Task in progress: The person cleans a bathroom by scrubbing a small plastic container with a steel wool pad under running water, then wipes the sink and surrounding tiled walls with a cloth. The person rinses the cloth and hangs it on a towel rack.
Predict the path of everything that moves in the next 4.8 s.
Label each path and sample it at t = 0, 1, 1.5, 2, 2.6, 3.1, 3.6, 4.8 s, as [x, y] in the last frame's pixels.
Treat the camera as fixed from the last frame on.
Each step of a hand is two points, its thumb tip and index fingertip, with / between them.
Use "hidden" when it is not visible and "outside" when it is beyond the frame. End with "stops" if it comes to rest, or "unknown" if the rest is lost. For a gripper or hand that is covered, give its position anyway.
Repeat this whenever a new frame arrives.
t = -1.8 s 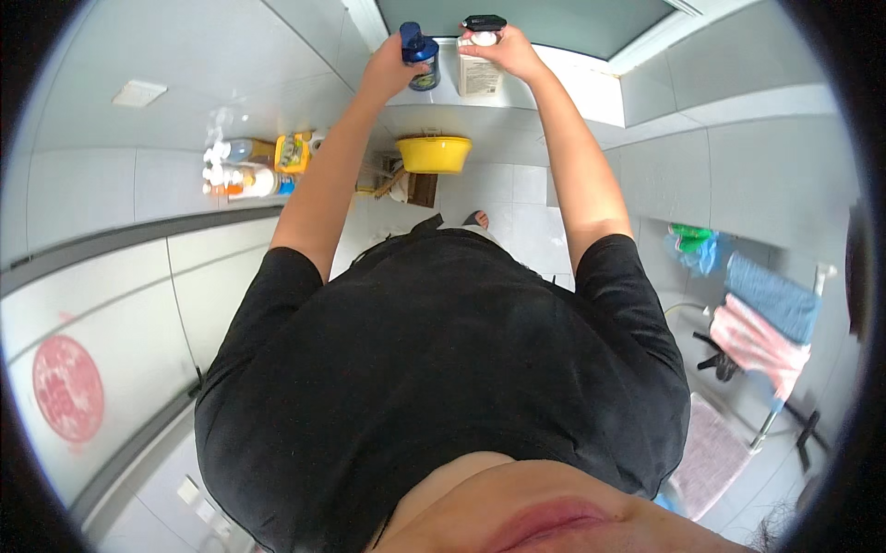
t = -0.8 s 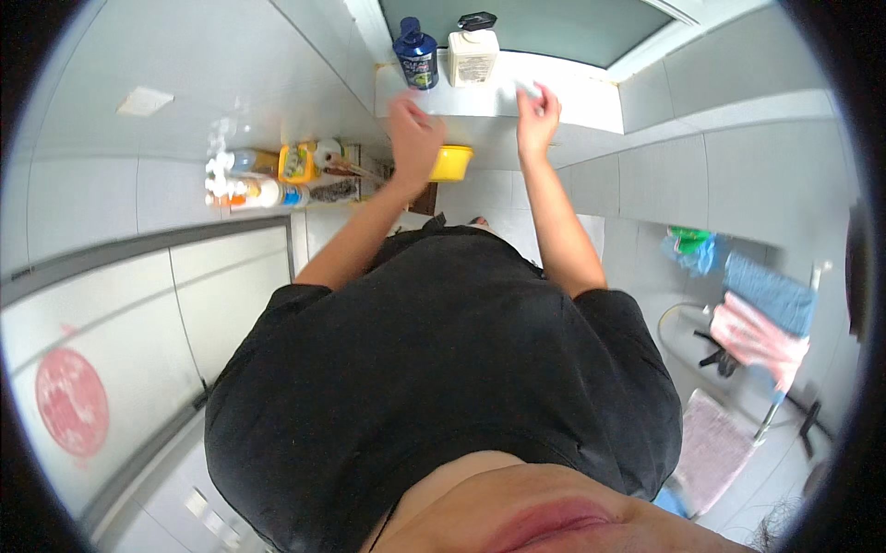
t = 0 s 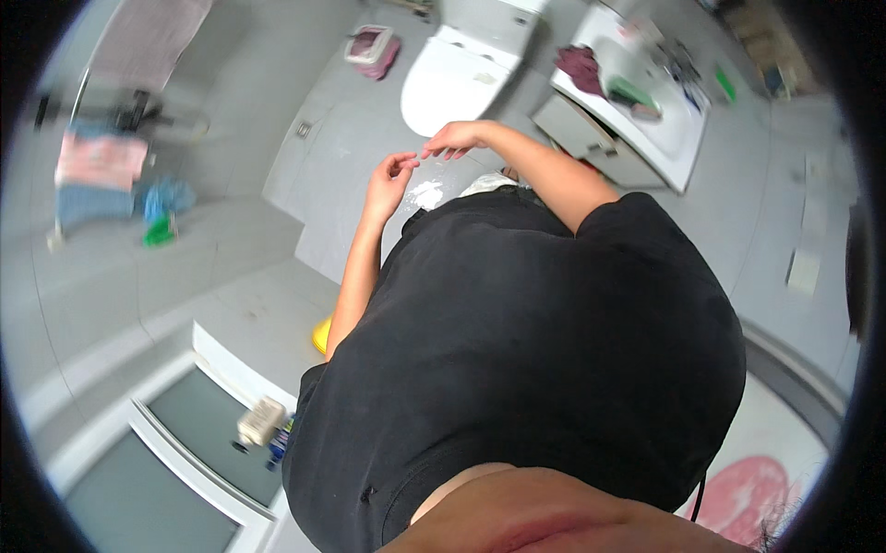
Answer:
green pump bottle: [629, 93] [647, 98] [651, 101] [659, 95] [652, 92] [621, 76] [432, 137] [222, 394]
black tube: [622, 101] [654, 110] [665, 116] [677, 103] [671, 93] [633, 60] [418, 104] [205, 392]
pink slotted soap dish: hidden [649, 128] [658, 134] [665, 122] hidden hidden hidden [197, 355]
left hand: [411, 163]/[413, 154] [547, 124]/[541, 127] [563, 120]/[558, 123] [621, 101]/[608, 93] [614, 100]/[608, 115] [593, 99]/[578, 89] [415, 142]/[431, 126] [238, 386]/[240, 378]
right hand: [423, 147]/[425, 156] [612, 105]/[630, 113] [627, 104]/[633, 137] [627, 99]/[641, 127] [617, 106]/[618, 112] [592, 86]/[579, 85] [420, 117]/[415, 126] [208, 349]/[202, 346]

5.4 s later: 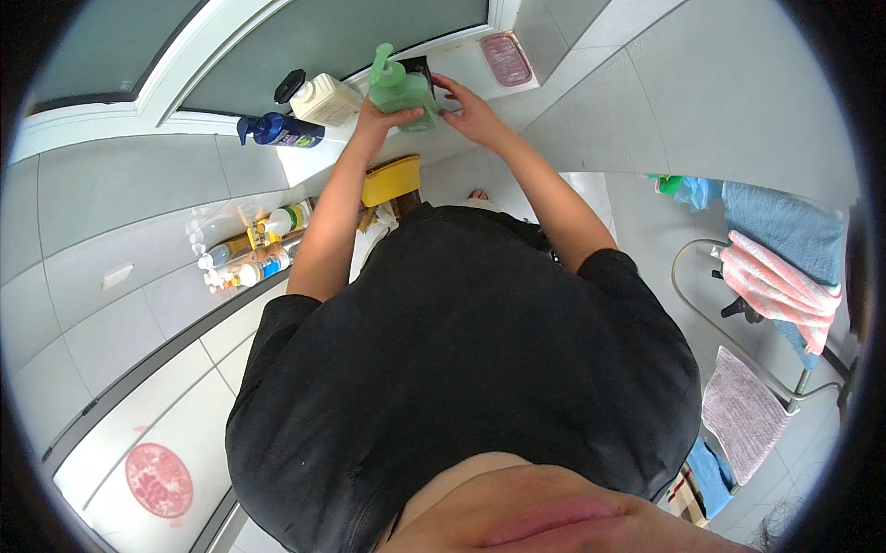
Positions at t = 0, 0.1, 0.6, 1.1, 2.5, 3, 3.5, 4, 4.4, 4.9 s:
green pump bottle: [400, 93] [413, 91] [384, 79] [390, 83] [390, 83] [390, 83] hidden hidden hidden hidden
black tube: [419, 75] [437, 78] [446, 66] [444, 69] [444, 69] [444, 69] [444, 69] hidden hidden hidden
pink slotted soap dish: [505, 59] [505, 59] [505, 59] [510, 61] [410, 454] [391, 458] [394, 462] [394, 473] [395, 476] [403, 474]
pale blue soap bar: [403, 472] [403, 472] [403, 472] [403, 472] [403, 472] [408, 461] [409, 460] [356, 469] stops
left hand: [418, 113]/[405, 85] [429, 117]/[417, 84] [410, 93]/[383, 73] [414, 128]/[378, 107] [418, 436]/[423, 435] [394, 438]/[399, 436] [397, 445]/[399, 442] [400, 456]/[401, 453] [402, 461]/[403, 457] [409, 458]/[409, 456]
right hand: [441, 113]/[434, 77] [441, 105]/[431, 74] [450, 90]/[454, 60] [509, 92]/[514, 72] [409, 453]/[411, 450] [411, 452]/[407, 461] [413, 455]/[415, 454] [358, 458]/[358, 467] stops

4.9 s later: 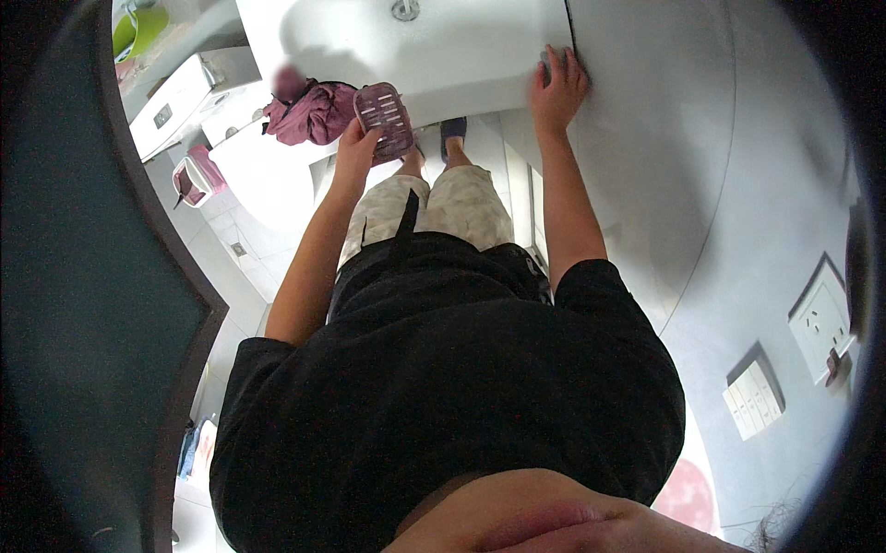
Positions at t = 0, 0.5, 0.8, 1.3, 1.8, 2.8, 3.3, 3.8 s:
pink slotted soap dish: [383, 122] [384, 123] [389, 124] [395, 84] [408, 15] [420, 3] [399, 10] [457, 93]
left hand: [379, 128]/[384, 116] [380, 128]/[384, 116] [383, 131]/[386, 120] [388, 83]/[395, 78] [395, 3]/[403, 0] outside/[407, 8] [388, 4]/[392, 8] [459, 86]/[451, 91]
right hand: [538, 65]/[554, 47] [544, 73]/[559, 59] [538, 72]/[551, 58] [485, 66]/[484, 50] [435, 10]/[432, 4] [416, 15]/[419, 15] [412, 29]/[427, 6] [453, 169]/[458, 167]

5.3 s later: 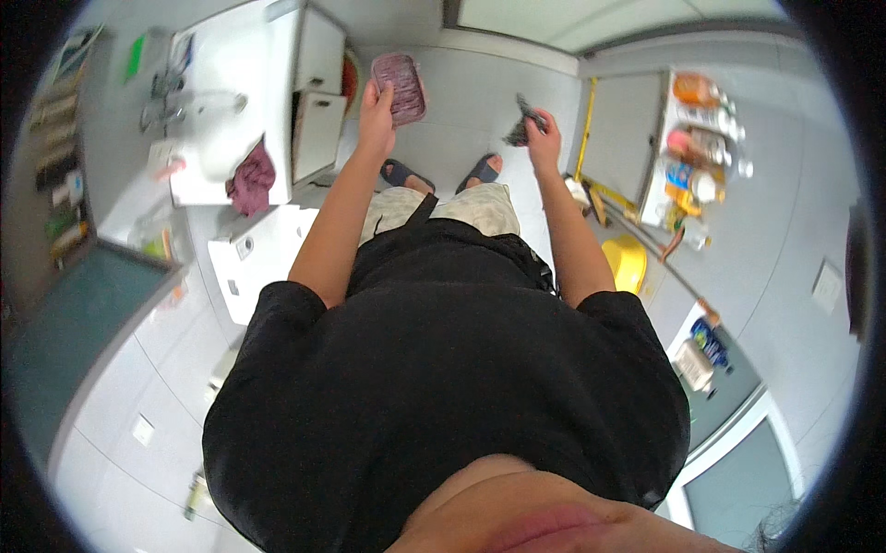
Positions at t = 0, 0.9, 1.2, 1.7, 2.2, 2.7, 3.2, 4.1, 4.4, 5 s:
pink slotted soap dish: [399, 88] [233, 107] [232, 99] [244, 97] [243, 106] [238, 107] [237, 104] [234, 100] [234, 105] [241, 107]
steel wool pad: [525, 123] [235, 98] [239, 106] [246, 106] [243, 104] [234, 105] [225, 109] [234, 99] [242, 102] [233, 98]
left hand: [388, 81]/[392, 72] [222, 119]/[229, 107] [231, 112]/[235, 98] [237, 118]/[248, 102] [231, 118]/[243, 99] [231, 115]/[241, 98] [227, 120]/[238, 104] [226, 110]/[232, 95] [220, 114]/[229, 101] [228, 114]/[235, 98]
right hand: [526, 119]/[531, 110] [234, 102]/[229, 96] [237, 109]/[233, 105] [243, 105]/[238, 102] [236, 99]/[230, 95] [230, 101]/[223, 99] [231, 110]/[226, 107] [237, 95]/[235, 91] [240, 96]/[234, 91] [225, 95]/[219, 89]

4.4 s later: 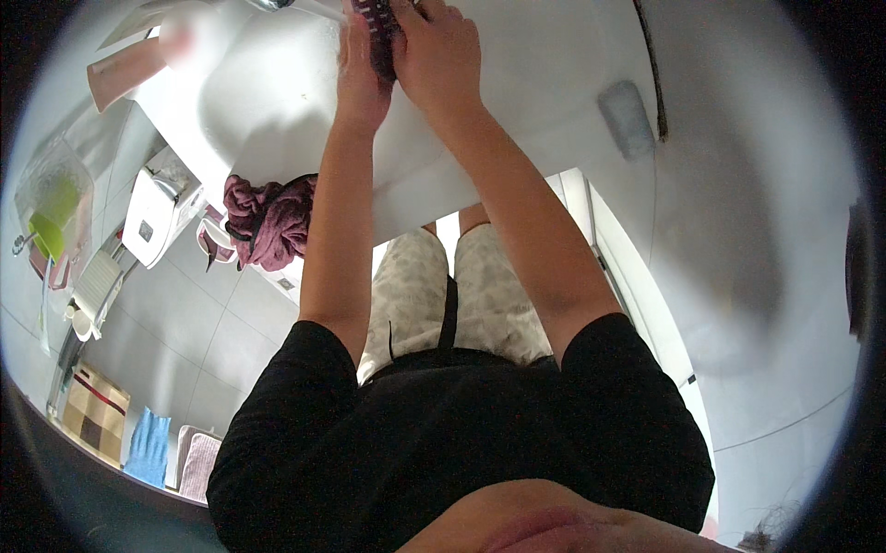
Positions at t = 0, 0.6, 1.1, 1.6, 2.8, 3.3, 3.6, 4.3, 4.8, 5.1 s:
pink slotted soap dish: [377, 28] [379, 40] [376, 44] [391, 18] [388, 36] [383, 33] [407, 14] [359, 59] [372, 48] [374, 43]
steel wool pad: [392, 41] [398, 35] [381, 23] [393, 50] [416, 61] [401, 41] [418, 35] [362, 48] [386, 35] [383, 34]
left hand: [342, 17]/outside [351, 23]/[391, 7] [338, 18]/[381, 3] [353, 5]/outside outside outside [373, 7]/outside [332, 28]/[359, 16] [348, 7]/outside [355, 1]/outside
right hand: [404, 29]/[406, 2] [397, 11]/outside [394, 16]/outside [407, 51]/[402, 35] [423, 48]/[426, 31] [395, 22]/[398, 7] outside [362, 16]/[361, 0] [396, 14]/[404, 6] [386, 11]/[384, 4]

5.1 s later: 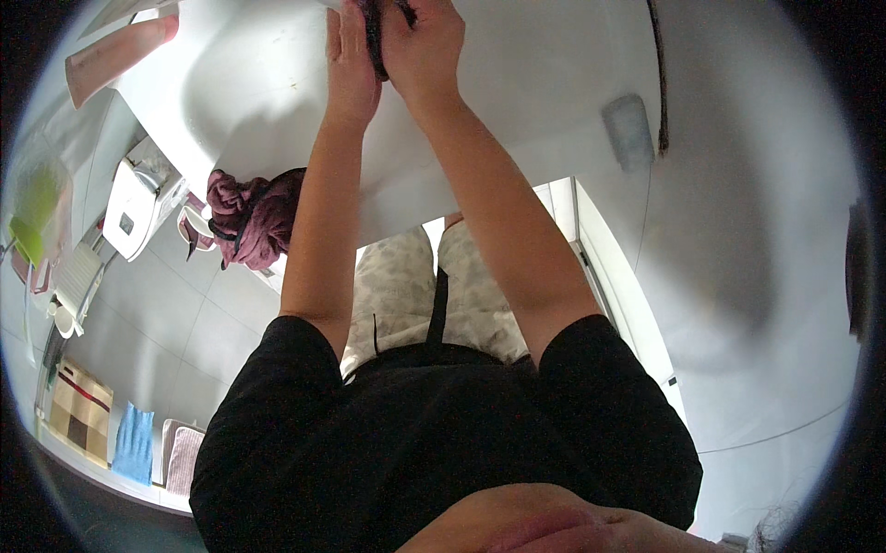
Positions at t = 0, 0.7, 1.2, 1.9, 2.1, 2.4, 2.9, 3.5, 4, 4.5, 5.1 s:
pink slotted soap dish: [374, 35] [361, 54] [364, 43] [379, 22] [371, 27] [380, 29] [381, 33] [389, 32] [401, 37] [398, 26] [392, 29]
steel wool pad: [383, 25] [357, 38] [370, 42] [394, 50] [395, 55] [389, 16] [388, 22] [456, 39] [451, 45] [451, 46] [408, 39]
left hand: outside [324, 3]/outside [330, 3]/outside outside outside outside outside outside outside outside outside
right hand: [388, 0]/outside [369, 30]/outside [390, 30]/[389, 1] [408, 63]/[407, 33] [396, 71]/[400, 37] [403, 22]/outside [401, 40]/[401, 5] [476, 21]/[464, 17] [472, 22]/[458, 18] [474, 18]/[459, 7] [418, 41]/[429, 15]

